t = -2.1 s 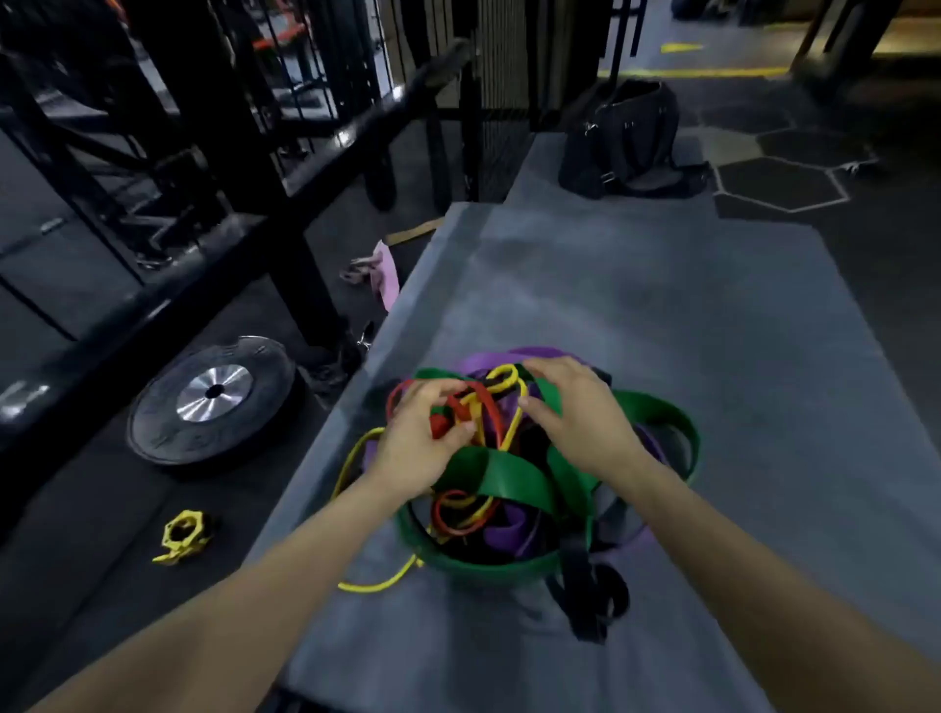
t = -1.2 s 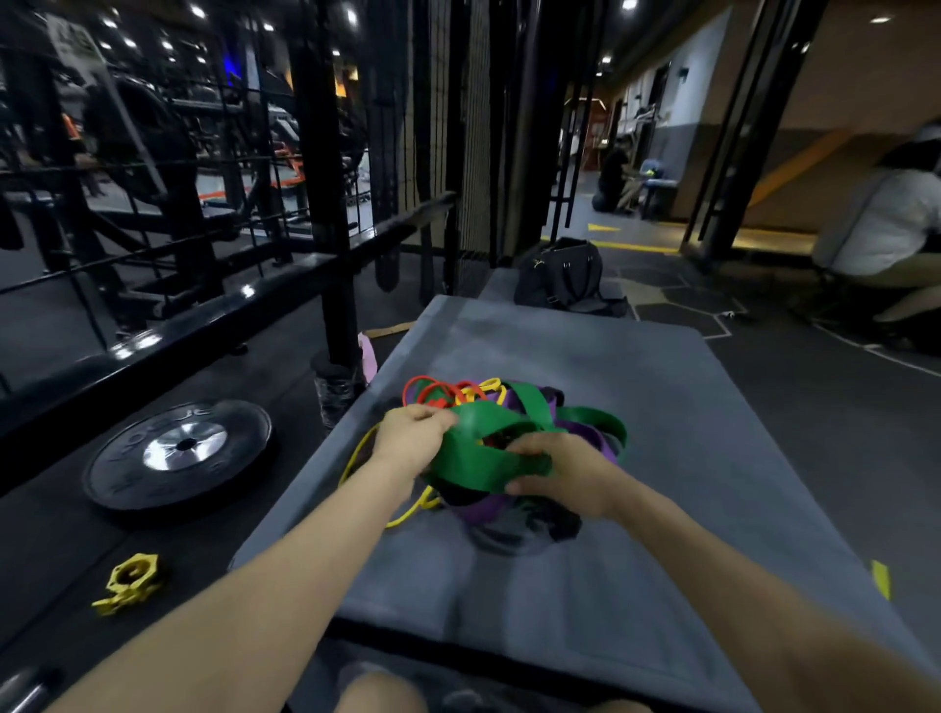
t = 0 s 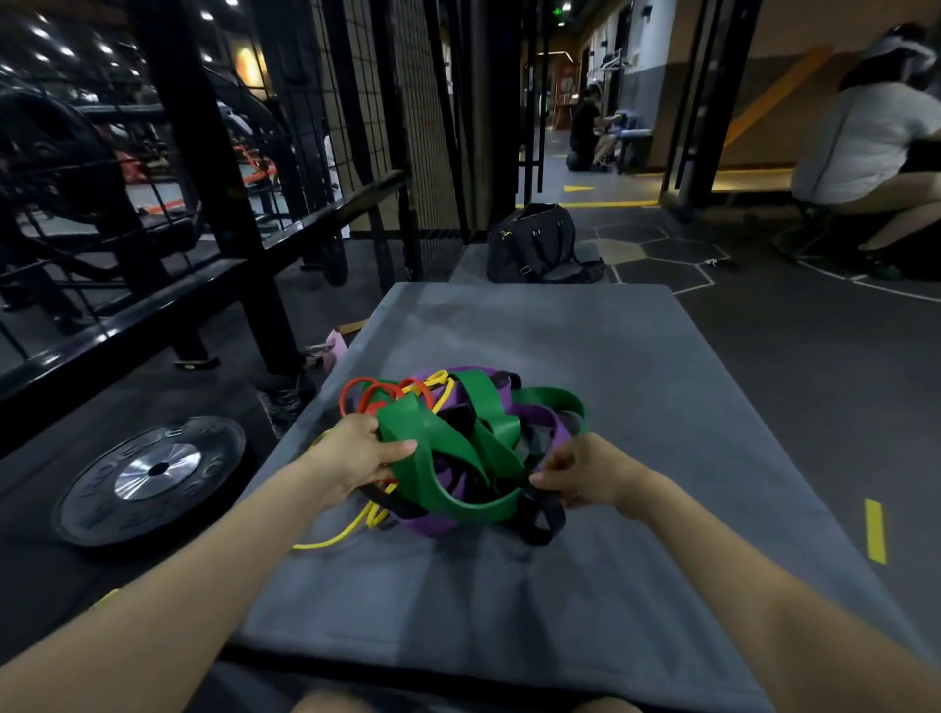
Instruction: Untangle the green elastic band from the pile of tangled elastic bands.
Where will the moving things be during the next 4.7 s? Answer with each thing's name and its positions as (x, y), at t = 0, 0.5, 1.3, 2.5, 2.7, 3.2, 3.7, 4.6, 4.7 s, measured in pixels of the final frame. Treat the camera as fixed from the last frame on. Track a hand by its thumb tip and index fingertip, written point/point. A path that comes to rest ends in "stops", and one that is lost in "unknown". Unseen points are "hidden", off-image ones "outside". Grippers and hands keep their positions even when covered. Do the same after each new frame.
green elastic band: (463, 448) (465, 439) (457, 432) (478, 496) (505, 493) (570, 458) (559, 498) (556, 490) (559, 479)
black elastic band: (537, 507) (530, 447) (513, 461) (494, 416) (499, 412) (421, 431) (442, 469) (465, 530) (471, 519)
purple elastic band: (463, 456) (463, 456) (463, 456) (463, 456) (463, 456) (458, 478) (467, 427) stops
red elastic band: (379, 397) (379, 397) (379, 397) (379, 397) (379, 397) (396, 421) (387, 432) stops
yellow elastic band: (370, 492) (370, 492) (370, 492) (370, 492) (370, 492) (395, 467) (361, 478) stops
left hand: (413, 445)/(415, 440) (454, 438)/(444, 425) (447, 418)/(428, 421) (507, 444)/(463, 417) (516, 438)/(486, 414) (379, 423)/(370, 441) (394, 467)/(399, 415) (475, 490)/(452, 462) (488, 493)/(452, 463)
right hand: (530, 480)/(545, 490) (498, 394)/(499, 398) (512, 428)/(523, 420) (488, 411)/(510, 425) (493, 423)/(511, 425) (675, 460)/(680, 450) (577, 455)/(569, 434) (562, 472)/(568, 465) (580, 461)/(587, 455)

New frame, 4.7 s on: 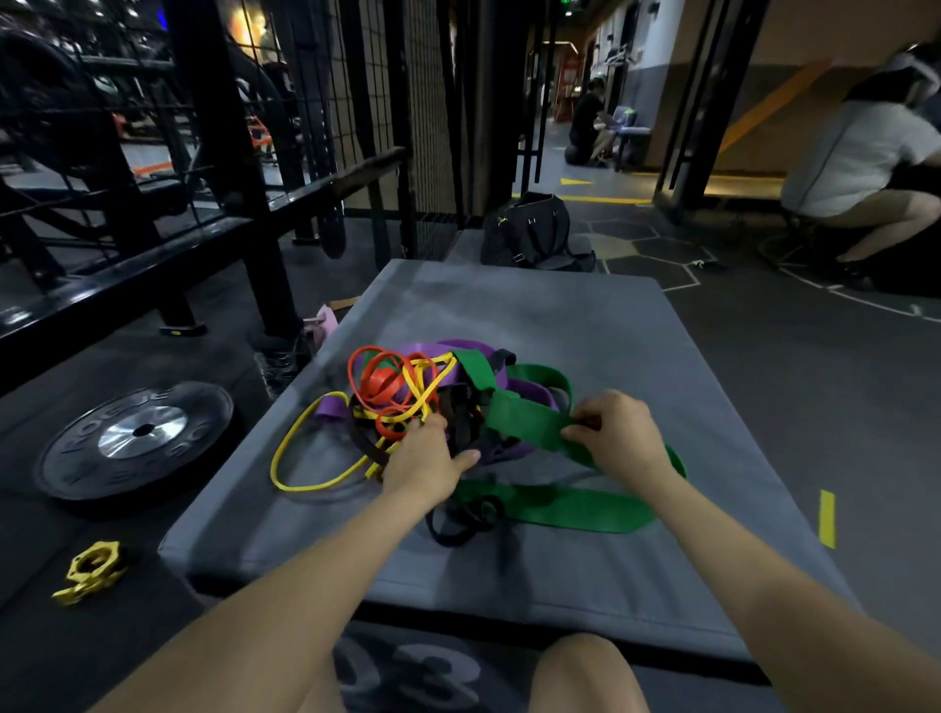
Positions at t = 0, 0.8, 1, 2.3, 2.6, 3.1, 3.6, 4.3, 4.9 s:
green elastic band: (544, 441) (522, 460) (521, 467) (508, 432) (519, 486) (502, 481) (529, 455) (511, 465) (510, 461)
black elastic band: (459, 478) (475, 502) (475, 496) (544, 351) (546, 420) (520, 462) (583, 380) (537, 463) (570, 448)
purple elastic band: (470, 382) (470, 382) (470, 382) (443, 389) (492, 388) stops
red elastic band: (388, 387) (388, 387) (388, 387) (385, 350) (408, 379) stops
yellow elastic band: (360, 426) (360, 426) (360, 426) (373, 431) (380, 408) stops
left hand: (477, 452)/(444, 424) (480, 428)/(487, 456) (476, 435)/(461, 462) (406, 365)/(452, 353) (442, 414)/(486, 382) (447, 417)/(482, 386) (417, 410)/(468, 369) (449, 427)/(491, 386) (445, 426)/(489, 380)
right hand: (565, 425)/(570, 421) (516, 463)/(522, 455) (517, 440)/(538, 468) (589, 339)/(588, 335) (562, 395)/(577, 371) (528, 504)/(541, 491) (618, 347)/(616, 349) (516, 467)/(536, 471) (519, 503)/(551, 499)

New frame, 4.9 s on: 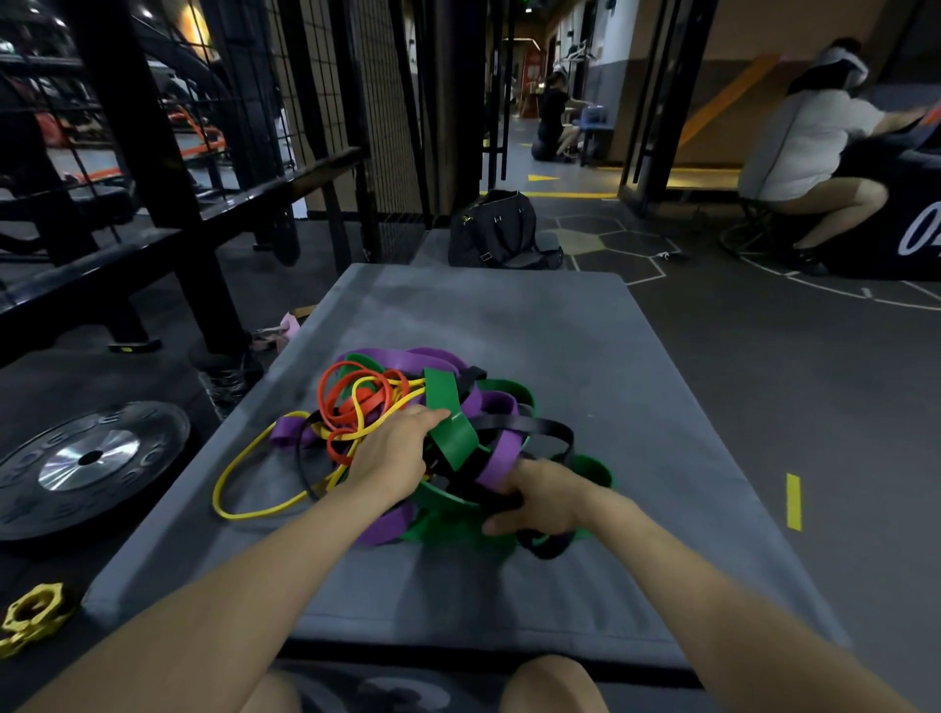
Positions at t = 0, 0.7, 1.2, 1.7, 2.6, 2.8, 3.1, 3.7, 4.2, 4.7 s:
green elastic band: (470, 478) (457, 463) (471, 503) (472, 478) (498, 491) (462, 477) (454, 470) (458, 484) (457, 516) (436, 524)
black elastic band: (529, 463) (528, 372) (464, 446) (464, 446) (507, 436) (482, 393) (425, 369) (457, 402) (436, 481) (411, 491)
purple elastic band: (448, 419) (397, 431) (396, 441) (396, 441) (396, 441) (407, 451) (411, 437) (396, 447) (363, 466) (363, 466)
red elastic band: (357, 400) (384, 408) (370, 400) (370, 400) (370, 400) (376, 442) (359, 428) (384, 464) (388, 428) (356, 422)
yellow elastic band: (324, 441) (318, 451) (335, 435) (335, 435) (335, 435) (351, 460) (346, 454) (367, 458) (391, 431) (350, 419)
left hand: (400, 445)/(446, 393) (328, 398)/(369, 369) (413, 445)/(418, 425) (396, 392)/(397, 389) (517, 451)/(496, 417) (448, 384)/(427, 385) (341, 343)/(350, 357) (439, 401)/(440, 384) (372, 463)/(367, 431) (302, 425)/(286, 413)
right hand: (481, 523)/(515, 515) (575, 354)/(578, 358) (486, 451)/(506, 404) (529, 385)/(541, 404) (550, 400)/(570, 413) (572, 398)/(590, 406) (570, 409)/(572, 424) (556, 390)/(570, 417) (513, 411)/(539, 414) (410, 408)/(409, 396)

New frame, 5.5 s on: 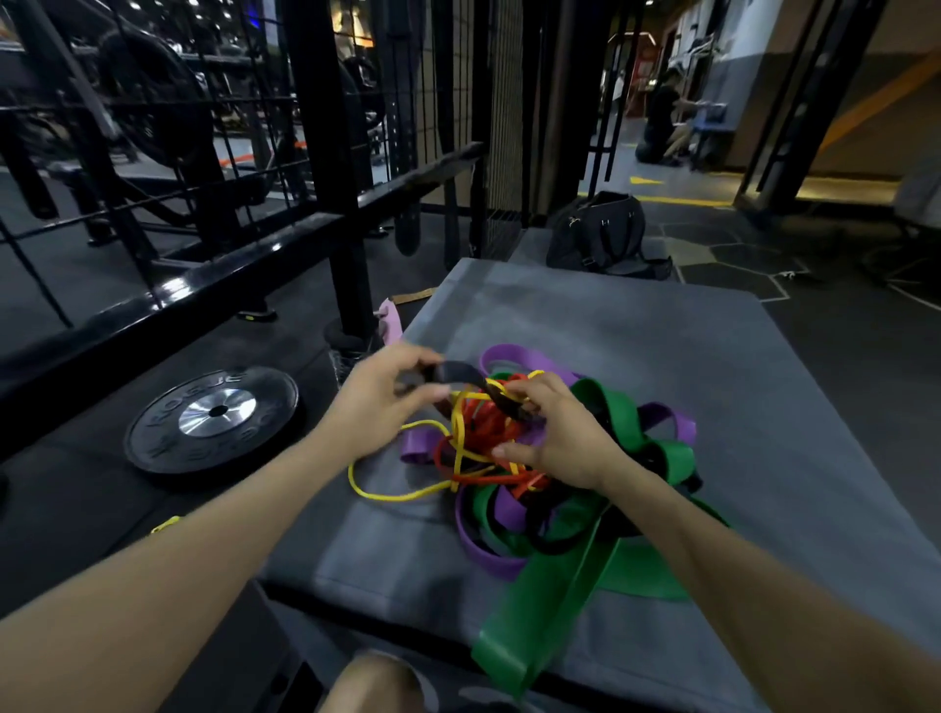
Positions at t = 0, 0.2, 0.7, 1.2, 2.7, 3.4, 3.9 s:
black elastic band: (470, 382) (509, 323) (554, 322) (578, 327) (534, 421) (529, 412) (537, 410)
red elastic band: (482, 438) (482, 438) (512, 440) (510, 428) (497, 446) (481, 429) (490, 432)
yellow elastic band: (441, 444) (441, 444) (506, 445) (516, 450) (500, 438) (500, 452) (505, 455)
left hand: (446, 393)/(446, 369) (489, 306)/(493, 287) (549, 370)/(533, 366) (524, 398)/(521, 372) (505, 471)/(515, 433) (477, 445)/(496, 420) (484, 452)/(501, 428)
right hand: (491, 449)/(500, 386) (526, 363)/(524, 367) (590, 311)/(605, 327) (600, 311)/(603, 310) (533, 483)/(544, 437) (567, 450)/(545, 394) (537, 441)/(558, 417)

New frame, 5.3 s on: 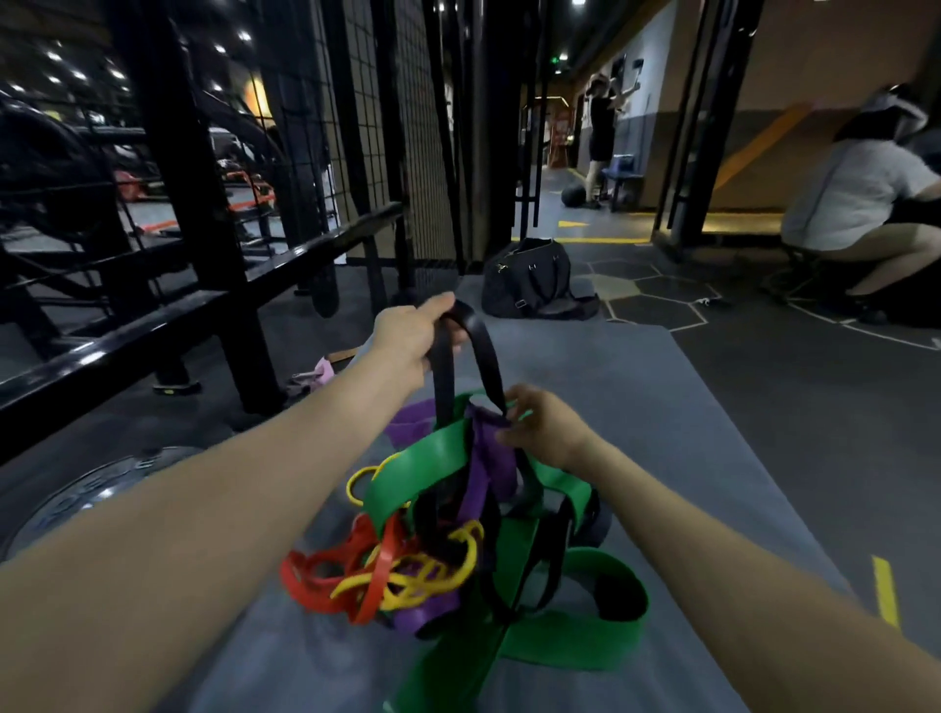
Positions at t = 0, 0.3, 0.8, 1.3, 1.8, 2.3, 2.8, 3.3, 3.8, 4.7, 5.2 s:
green elastic band: (515, 581) (510, 573) (509, 506) (489, 550) (488, 559) (506, 542) (527, 589) (532, 527) (528, 563) (547, 555) (563, 537)
black elastic band: (470, 375) (466, 346) (480, 336) (491, 393) (467, 392) (470, 409) (520, 474) (541, 452) (530, 448) (509, 420) (502, 437)
purple elastic band: (478, 478) (473, 468) (517, 441) (517, 491) (505, 484) (487, 476) (498, 450) (488, 478) (459, 506) (459, 499) (468, 476)
red elastic band: (346, 573) (325, 601) (364, 592) (355, 623) (360, 634) (366, 604) (379, 600) (368, 589) (372, 594) stops
yellow elastic band: (412, 566) (407, 587) (429, 566) (440, 611) (447, 616) (448, 599) (453, 595) (431, 520) (444, 539) (442, 571) (442, 571)
left hand: (453, 296)/(450, 311) (451, 264)/(454, 276) (470, 285)/(472, 311) (489, 387)/(489, 365) (451, 338)/(447, 339) (437, 392)/(417, 387) (559, 594)/(564, 523) (460, 406)/(432, 406) (488, 425)/(469, 427) (497, 442)/(491, 438) (464, 411)/(434, 445)
right hand: (500, 434)/(498, 404) (493, 391)/(512, 380) (541, 304)/(550, 323) (535, 373)/(547, 395) (549, 418)/(577, 430) (541, 445)/(555, 437) (570, 410)/(611, 436) (629, 376)/(645, 407) (570, 437)/(593, 452) (628, 431)/(599, 419) (698, 457)/(674, 444)

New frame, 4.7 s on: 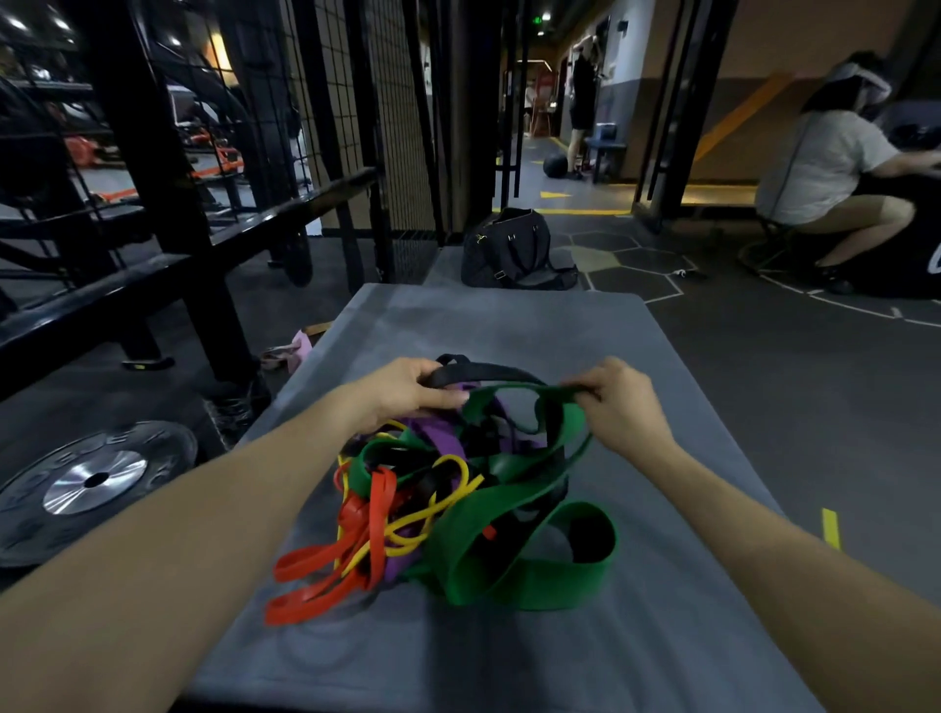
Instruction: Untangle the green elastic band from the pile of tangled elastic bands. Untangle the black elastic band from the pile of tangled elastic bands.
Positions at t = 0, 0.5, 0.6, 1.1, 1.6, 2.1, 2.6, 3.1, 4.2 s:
green elastic band: (515, 507) (532, 492) (534, 493) (533, 497) (554, 484) (550, 495) (570, 527) (570, 527) (588, 492)
black elastic band: (478, 379) (472, 397) (468, 396) (450, 399) (452, 406) (427, 411) (435, 423) (429, 450) (433, 431)
purple elastic band: (429, 456) (438, 434) stops
red elastic band: (341, 556) (341, 556) (341, 556) (341, 556) (341, 556) (341, 556) (341, 556) (341, 556) (465, 445)
yellow elastic band: (415, 512) (415, 512) (415, 512) (415, 512) (415, 512) (415, 512) (415, 512) (415, 512) (389, 514)
left hand: (466, 401)/(460, 397) (435, 372)/(405, 405) (431, 374)/(402, 403) (413, 380)/(403, 404) (398, 357)/(377, 383) (380, 399)/(367, 421) (393, 407)/(397, 432) (391, 427)/(388, 453) (382, 388)/(364, 370)
right hand: (592, 388)/(566, 378) (658, 413)/(637, 402) (638, 433)/(624, 417) (515, 414)/(534, 412) (610, 275)/(617, 299) (652, 441)/(645, 440) (462, 436)/(486, 428) (467, 491)/(488, 466) (577, 361)/(600, 358)

